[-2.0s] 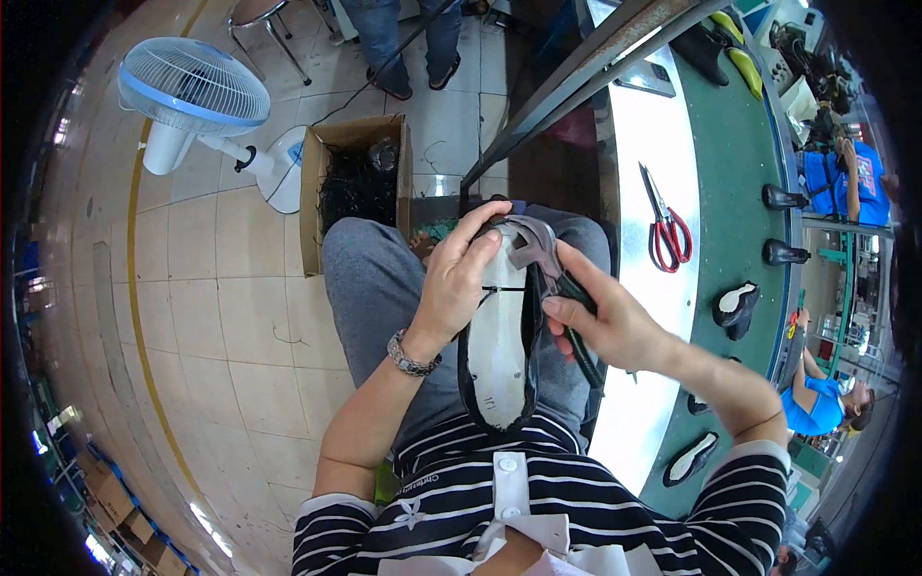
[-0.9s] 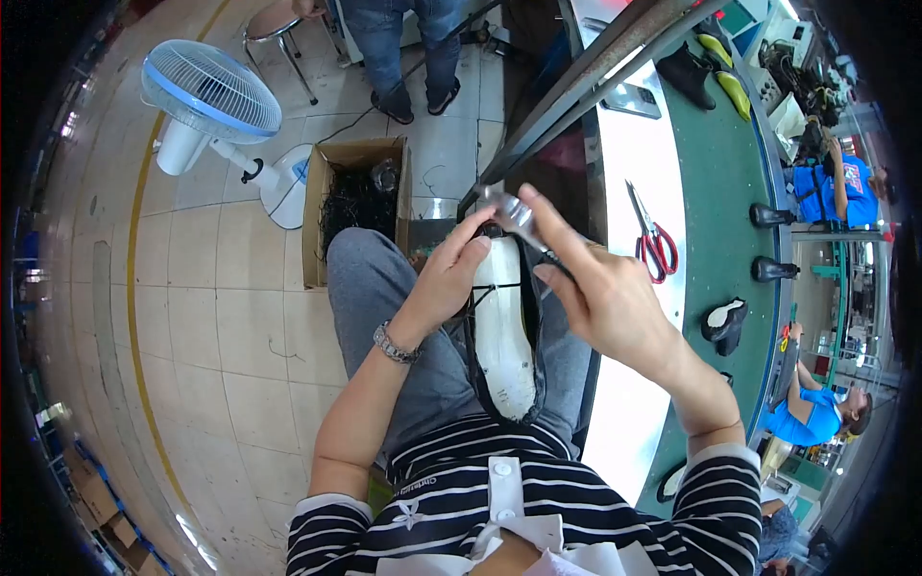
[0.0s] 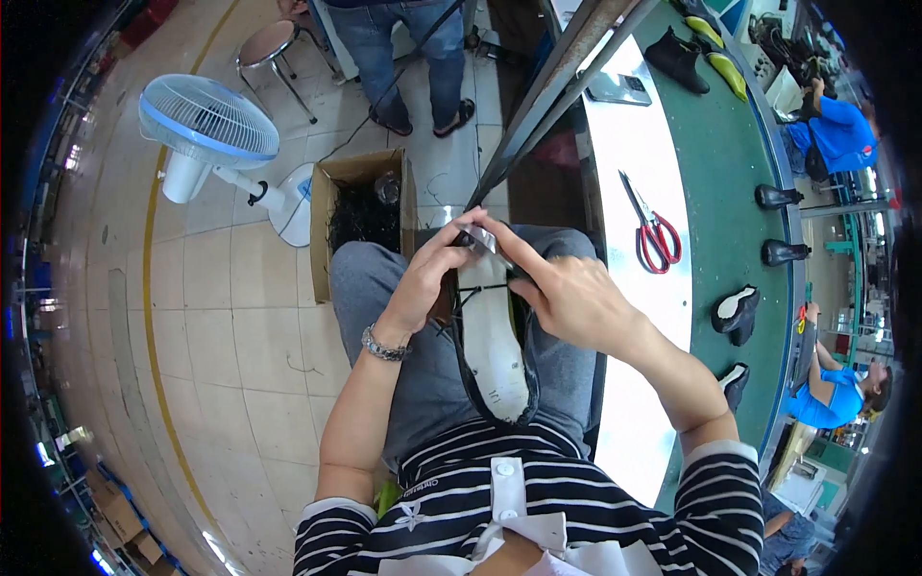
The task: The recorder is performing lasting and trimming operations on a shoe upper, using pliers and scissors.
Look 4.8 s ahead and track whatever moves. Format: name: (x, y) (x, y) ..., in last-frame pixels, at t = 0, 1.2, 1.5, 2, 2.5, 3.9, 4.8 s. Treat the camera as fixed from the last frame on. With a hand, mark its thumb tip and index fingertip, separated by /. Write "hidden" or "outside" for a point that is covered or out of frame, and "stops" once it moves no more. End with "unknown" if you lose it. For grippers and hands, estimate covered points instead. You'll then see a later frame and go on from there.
black shoe on a last with white insole: (491, 328) (516, 318) (503, 319) (483, 330) (489, 345) (578, 264) (561, 267)
green-handled lasting pliers: (516, 266) (644, 336) (644, 336) (644, 336) (644, 336) (673, 297) (669, 280)
red-handled scissors: (650, 225) (643, 323) (570, 391) (543, 388) (658, 264) (661, 235) (661, 235)
black binding string: (483, 288) (493, 283) (494, 280) (471, 279) (329, 247) hidden hidden
left hand: (462, 243)/(480, 210) (502, 340)/(458, 273) (478, 298)/(473, 285) (455, 286)/(450, 278) (297, 257)/(285, 243) (563, 285)/(573, 209) (552, 291)/(577, 242)
right hand: (529, 291)/(501, 224) (666, 352)/(617, 324) (622, 407)/(554, 412) (539, 399)/(535, 415) (647, 280)/(667, 272) (615, 289)/(603, 247) (618, 274)/(636, 224)

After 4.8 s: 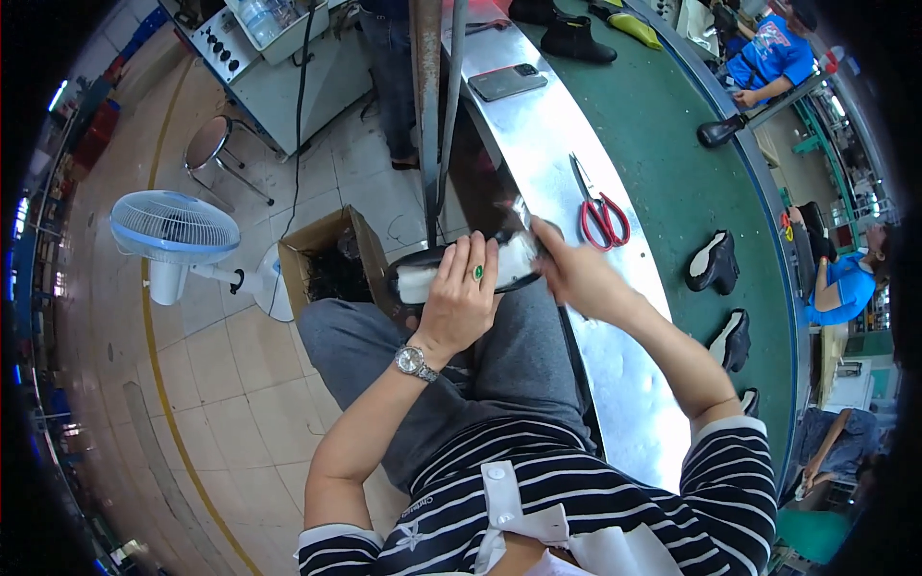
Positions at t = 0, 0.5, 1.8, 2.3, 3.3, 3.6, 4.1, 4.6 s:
black shoe on a last with white insole: (464, 269) (464, 269) (449, 262) (449, 263) (435, 296) (382, 355) (386, 362) (403, 343)
green-handled lasting pliers: (536, 242) (550, 226) (486, 262) (460, 259) (481, 248) (435, 363) (350, 401) (409, 376)
left hand: (492, 294)/(492, 242) (491, 291)/(488, 242) (482, 271)/(462, 221) (453, 283)/(450, 249) (427, 310)/(420, 258) (381, 353)/(369, 343) (399, 373)/(402, 385) (376, 335)/(413, 311)
right hand: (540, 256)/(540, 203) (548, 252)/(547, 204) (526, 271)/(509, 214) (503, 278)/(484, 216) (525, 235)/(512, 187) (496, 355)/(482, 306) (467, 380)/(411, 345) (490, 382)/(429, 356)

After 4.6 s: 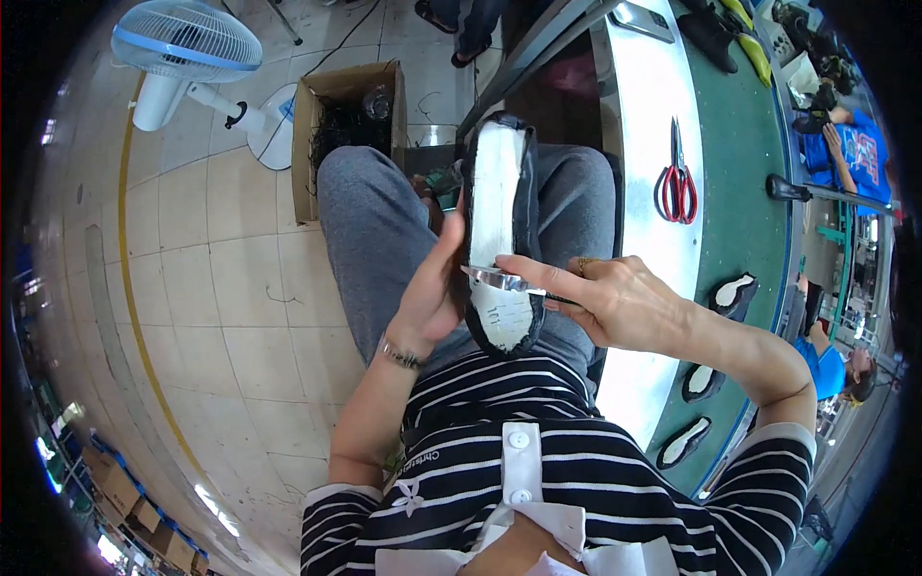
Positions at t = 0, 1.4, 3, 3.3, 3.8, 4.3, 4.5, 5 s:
green-handled lasting pliers: (530, 288) (510, 212) (489, 282) (492, 269) (493, 308) (484, 393) (479, 330) (611, 240)
left hand: (438, 209)/(481, 196) (500, 246)/(490, 188) (495, 278)/(461, 204) (457, 268)/(480, 234) (492, 308)/(492, 266) (506, 326)/(455, 228) (493, 334)/(481, 273) (518, 237)/(492, 185)
right hand: (557, 312)/(507, 260) (529, 236)/(487, 169) (555, 280)/(468, 244) (531, 276)/(463, 228) (530, 301)/(453, 270) (530, 345)/(461, 331) (533, 313)/(462, 277) (594, 266)/(610, 207)

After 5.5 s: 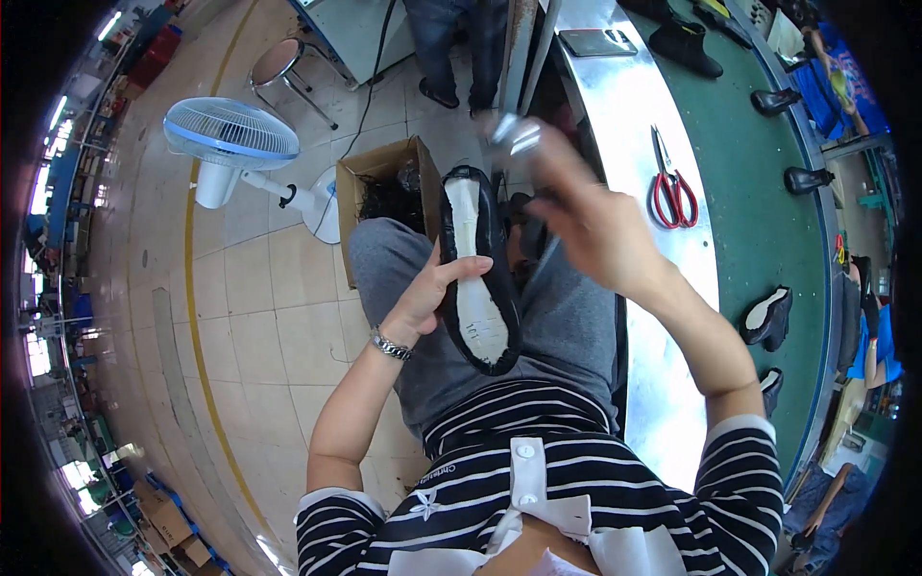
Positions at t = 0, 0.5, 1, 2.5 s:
black shoe on a last with white insole: (475, 269) (471, 273) (488, 181) (479, 162)
green-handled lasting pliers: (536, 170) (585, 194) (646, 278) (637, 198)
left hand: (482, 260)/(480, 240) (487, 270)/(471, 233) (513, 275)/(438, 151) (476, 198)/(482, 179)
right hand: (547, 220)/(527, 154) (577, 235)/(591, 160) (642, 307)/(673, 259) (500, 240)/(529, 155)

